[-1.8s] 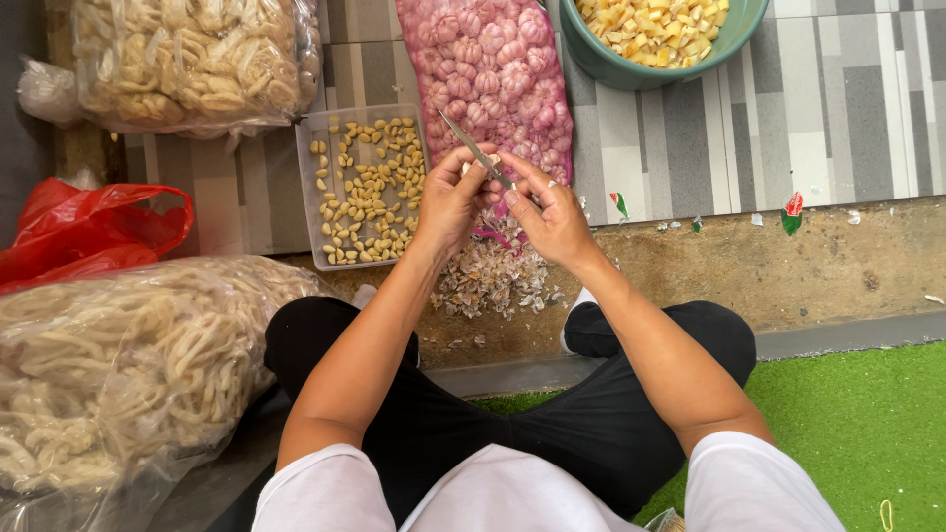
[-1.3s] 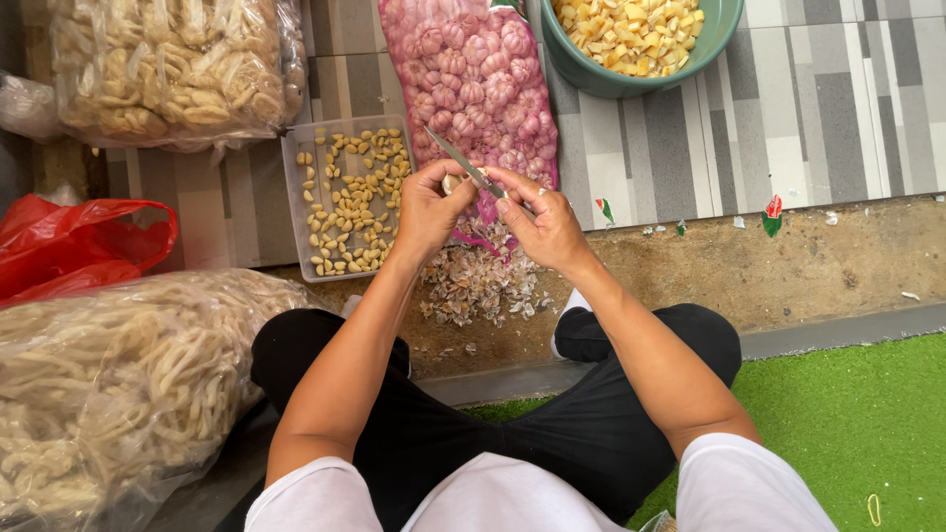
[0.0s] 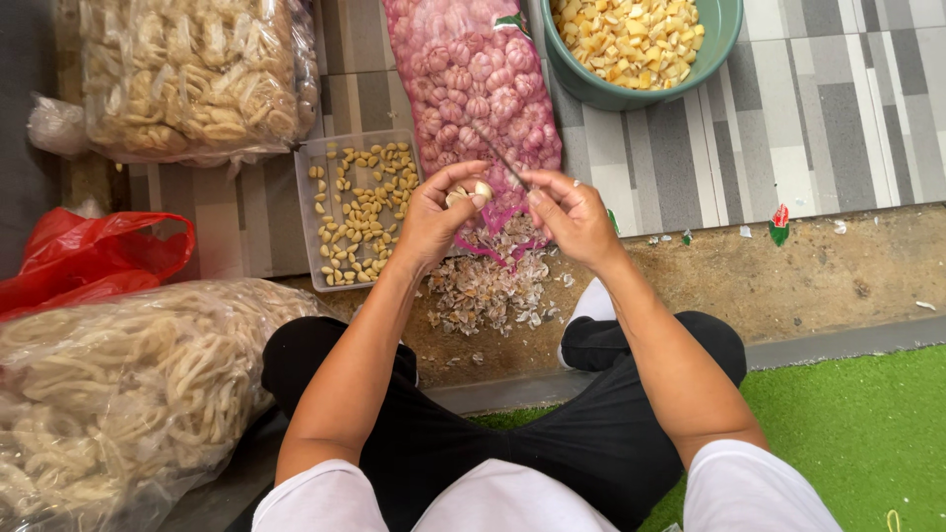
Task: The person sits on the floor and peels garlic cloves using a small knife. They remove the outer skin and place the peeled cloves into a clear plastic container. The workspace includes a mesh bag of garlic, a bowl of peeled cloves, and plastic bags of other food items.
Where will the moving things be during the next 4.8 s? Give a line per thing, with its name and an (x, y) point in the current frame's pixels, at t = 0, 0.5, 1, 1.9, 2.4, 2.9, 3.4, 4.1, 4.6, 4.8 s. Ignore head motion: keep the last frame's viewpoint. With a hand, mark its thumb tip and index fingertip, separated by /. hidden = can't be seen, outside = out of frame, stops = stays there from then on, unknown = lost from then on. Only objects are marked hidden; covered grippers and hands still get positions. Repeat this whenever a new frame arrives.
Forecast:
small knife with white handle: (510, 167) (489, 183) stops
left hand: (480, 201)/(481, 170) (483, 198)/(480, 179) (489, 203)/(487, 192) (490, 203)/(490, 185) stops
right hand: (531, 199)/(517, 178) (511, 214)/(499, 186) stops

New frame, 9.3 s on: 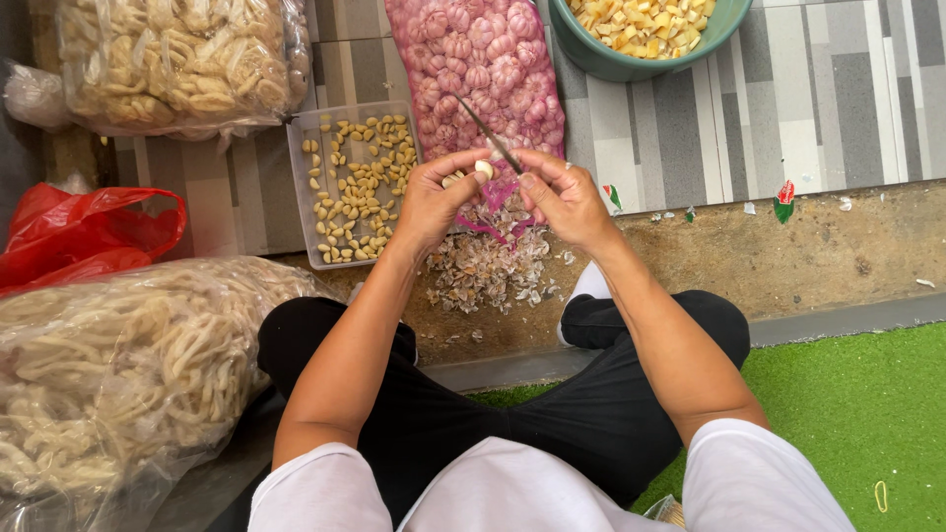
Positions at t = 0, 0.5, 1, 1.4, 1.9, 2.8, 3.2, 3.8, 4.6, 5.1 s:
small knife with white handle: (504, 152) (490, 161) (489, 159) (493, 156) (499, 151) (499, 223) (499, 247) (493, 243) (501, 198) (526, 144)
garlic clove: (483, 168) (487, 170) (487, 170) (487, 165) (482, 167) (454, 165) hidden hidden hidden hidden
garlic clove: (451, 180) (454, 183) (455, 183) (452, 180) (450, 182) hidden hidden (390, 159) (431, 157) (507, 176)
left hand: (484, 178)/(489, 153) (486, 180)/(493, 158) (490, 180)/(497, 158) (486, 177)/(487, 155) (479, 175)/(484, 144) (455, 175)/(457, 160) (395, 186)/(389, 161) (406, 154)/(405, 138) (440, 166)/(438, 148) (509, 186)/(512, 164)
right hand: (523, 182)/(510, 154) (512, 194)/(499, 162) (513, 192)/(499, 162) (514, 190)/(502, 158) (522, 185)/(509, 156) (517, 190)/(506, 163) (517, 253)/(510, 251) (523, 291)/(535, 287) (514, 229)/(524, 230) (510, 183)/(512, 179)

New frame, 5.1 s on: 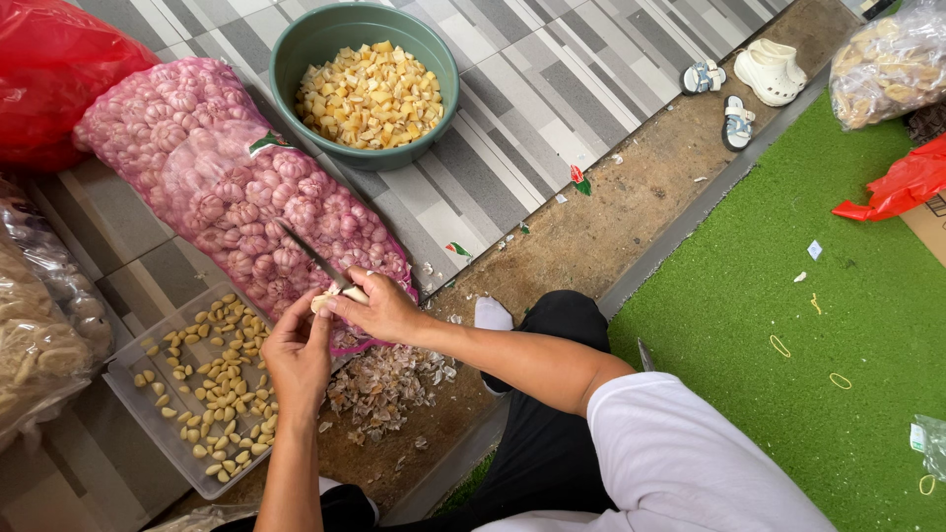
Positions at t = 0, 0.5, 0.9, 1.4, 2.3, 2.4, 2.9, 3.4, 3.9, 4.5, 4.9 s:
small knife with white handle: (325, 267) (323, 269) (326, 265) (334, 262) (305, 290) (314, 285) (285, 290) (279, 296) (282, 294) (290, 294) (297, 293)
garlic clove: (321, 301) (329, 305) (321, 310) (286, 305) (300, 304) (303, 304) (298, 305) hidden hidden (288, 311) (292, 298)
left hand: (327, 309)/(320, 290) (329, 312)/(329, 303) (323, 309)/(327, 308) (279, 302)/(278, 295) (295, 303)/(295, 296) (296, 303)/(296, 296) (296, 305)/(294, 297) (286, 305)/(286, 301) (286, 304)/(287, 295) (300, 301)/(296, 294) (292, 301)/(292, 293)
right hand: (330, 305)/(332, 299) (332, 302)/(332, 302) (329, 302)/(330, 303) (334, 302)/(334, 307) (328, 309)/(328, 304) (332, 305)/(323, 295) (323, 312)/(304, 288) stops

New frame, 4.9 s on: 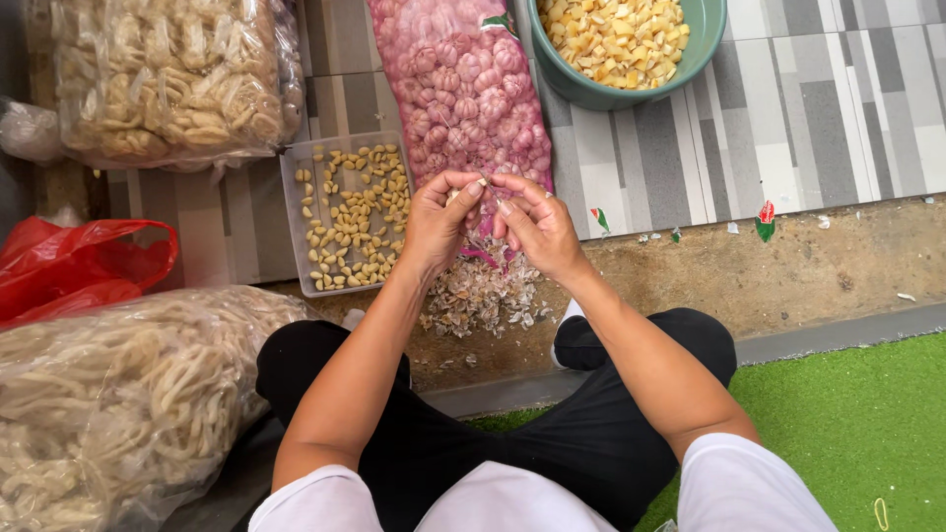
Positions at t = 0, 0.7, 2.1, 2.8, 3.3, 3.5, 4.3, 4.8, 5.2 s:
right hand: (502, 208)/(490, 179) (502, 207)/(494, 187) (510, 205)/(504, 194) (503, 209)/(489, 181) stops

